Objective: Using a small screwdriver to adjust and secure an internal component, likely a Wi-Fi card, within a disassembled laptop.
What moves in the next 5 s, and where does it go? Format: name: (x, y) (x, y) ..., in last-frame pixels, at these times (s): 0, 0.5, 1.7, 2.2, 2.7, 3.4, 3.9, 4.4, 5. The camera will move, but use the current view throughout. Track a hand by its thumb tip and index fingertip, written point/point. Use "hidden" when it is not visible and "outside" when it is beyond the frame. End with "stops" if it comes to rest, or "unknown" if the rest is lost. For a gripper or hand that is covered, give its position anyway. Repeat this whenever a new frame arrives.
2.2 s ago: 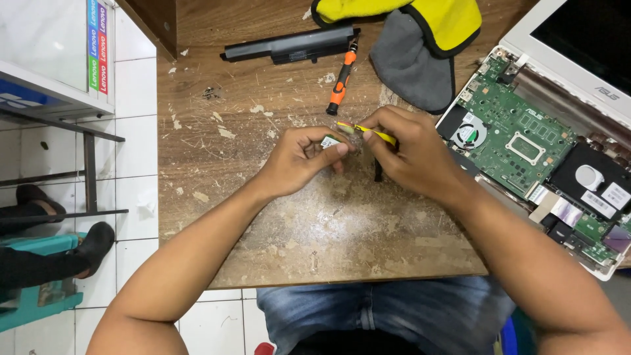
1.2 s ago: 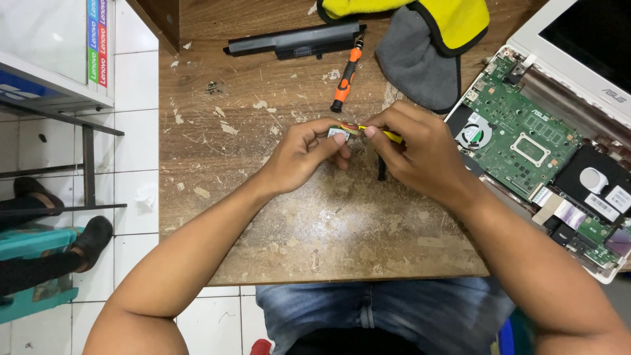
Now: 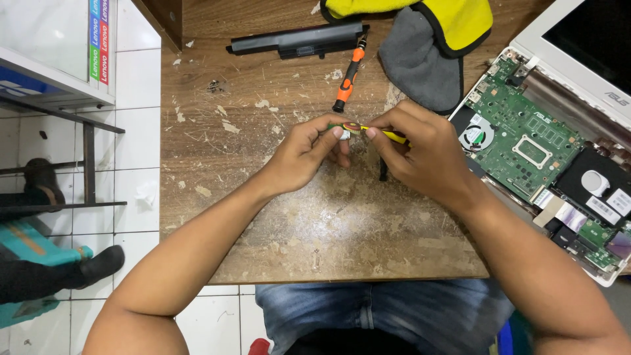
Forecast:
small yellow-handled tool: (381, 133) (380, 133) (368, 156) (368, 154) (378, 138) (376, 140) (376, 144) (380, 136) (384, 132)
left hand: (337, 129)/(358, 127) (344, 140)/(359, 127) (334, 126)/(361, 125) (348, 146)/(364, 131) (349, 150)/(361, 153) (344, 148)/(364, 127) (336, 144)/(356, 118) (335, 138)/(359, 118) (349, 136)/(346, 121)
right hand: (367, 126)/(367, 131) (367, 130)/(367, 130) (357, 160)/(359, 156) (357, 156)/(360, 154) (362, 139)/(363, 140) (365, 143)/(371, 141) (367, 146)/(374, 146) (372, 136)/(379, 139) (372, 130)/(380, 136)

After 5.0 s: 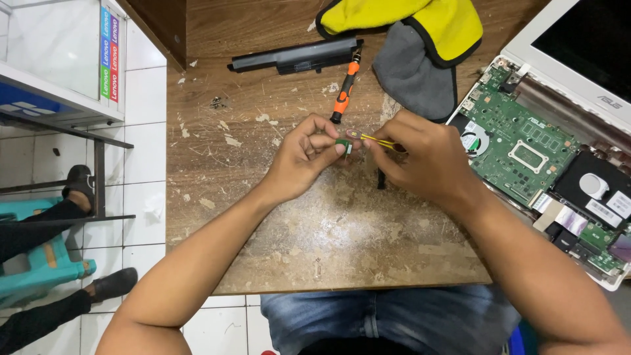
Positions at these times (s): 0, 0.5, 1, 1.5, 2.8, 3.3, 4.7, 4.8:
small green Wi-Fi card with white label: (344, 147) (342, 144) (342, 146) (346, 152) (342, 149) (343, 152) (345, 161) (345, 158)
small yellow-handled tool: (380, 142) (375, 148) (376, 146) (379, 143) (370, 154) stops
left hand: (346, 147)/(343, 133) (339, 145)/(336, 132) (341, 148)/(337, 135) (346, 153)/(340, 131) (342, 161)/(341, 132) (344, 160)/(353, 134) (339, 167)/(347, 127) (338, 164)/(346, 129)
right hand: (368, 141)/(375, 146) (366, 148)/(369, 150) (367, 142)/(371, 146) (364, 141)/(369, 145) (363, 156)/(368, 157) stops

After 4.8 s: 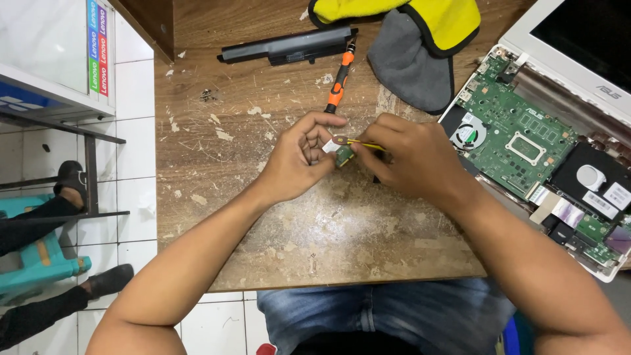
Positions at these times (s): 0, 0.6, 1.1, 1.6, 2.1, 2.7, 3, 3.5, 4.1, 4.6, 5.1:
small green Wi-Fi card with white label: (339, 152) (344, 148) (345, 146) (339, 148) (338, 151) (338, 147) (339, 144) (343, 140) (349, 134) (346, 139) (341, 146)
left hand: (333, 157)/(340, 122) (339, 147)/(338, 137) (341, 144)/(340, 136) (334, 148)/(331, 143) (329, 147)/(329, 142) (334, 145)/(331, 139) (336, 142)/(333, 135) (335, 141)/(333, 133) (338, 145)/(335, 133) (343, 157)/(329, 119) (340, 150)/(323, 110)
right hand: (358, 148)/(363, 148) (362, 135)/(367, 140) (358, 137)/(365, 141) (356, 145)/(361, 146) (355, 146)/(353, 148) (356, 145)/(354, 141) (358, 142)/(357, 140) (359, 138)/(359, 140) (360, 147)/(360, 147) (357, 151)/(357, 151) (360, 142)/(364, 142)

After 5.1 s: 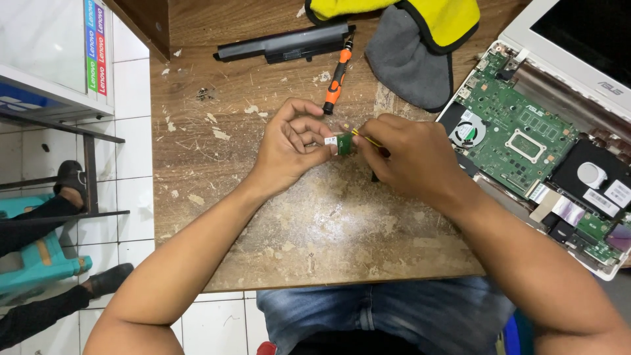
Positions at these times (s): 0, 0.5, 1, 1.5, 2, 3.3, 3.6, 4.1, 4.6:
small yellow-handled tool: (371, 141) (366, 151) (373, 137) (379, 134) (381, 133) (374, 139) (365, 150) (376, 139) (378, 138)
left hand: (338, 149)/(321, 108) (326, 137)/(311, 104) (331, 147)/(325, 112) (327, 148)/(324, 120) (329, 148)/(330, 120) (333, 146)/(337, 130) (338, 147)/(340, 128) (333, 142)/(335, 122) (336, 147)/(338, 126)
right hand: (358, 140)/(363, 140) (354, 151)/(357, 152) (361, 137)/(364, 137) (364, 128)/(373, 136) (363, 129)/(377, 135) (358, 138)/(368, 143) (352, 150)/(358, 153) (357, 138)/(368, 144) (365, 135)/(375, 142)

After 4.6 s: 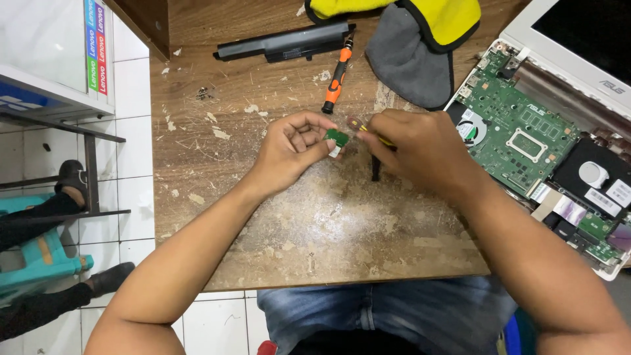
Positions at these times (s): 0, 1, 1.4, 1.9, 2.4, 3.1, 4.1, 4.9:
small yellow-handled tool: (378, 137) (373, 138) (380, 131) (378, 133) (365, 149) (360, 150) (374, 142) (375, 155)
left hand: (335, 146)/(337, 125) (339, 154)/(341, 136) (337, 154)/(340, 136) (336, 150)/(340, 135) (336, 145)/(339, 132) (331, 145)/(339, 119) (340, 150)/(344, 135) (342, 148)/(353, 156)
right hand: (364, 134)/(375, 141) (352, 139)/(362, 143) (366, 130)/(379, 135) (358, 131)/(372, 137) (353, 146)/(360, 152) (350, 148)/(358, 151) (358, 137)/(361, 137) (358, 150)/(367, 154)

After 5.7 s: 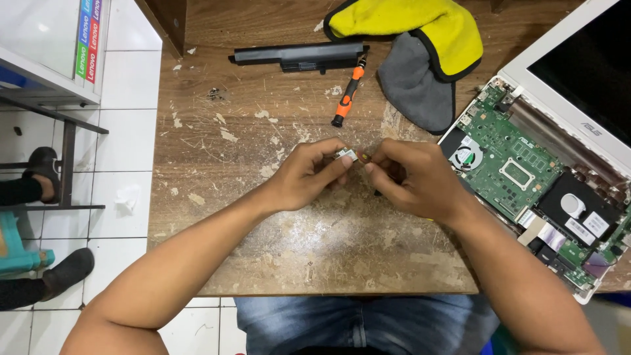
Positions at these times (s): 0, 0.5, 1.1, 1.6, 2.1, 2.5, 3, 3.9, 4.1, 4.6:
small green Wi-Fi card with white label: (346, 156) (349, 169) (341, 153) (349, 172) (341, 150) (340, 153) (349, 167) (349, 173) (345, 158) (343, 157)
left hand: (350, 161)/(352, 171) (357, 173)/(360, 183) (343, 156)/(350, 168) (354, 176)/(366, 178) (341, 153)/(349, 165) (343, 157)/(353, 166) (351, 172)/(360, 180) (355, 176)/(366, 183) (349, 164)/(356, 174) (350, 161)/(354, 175)

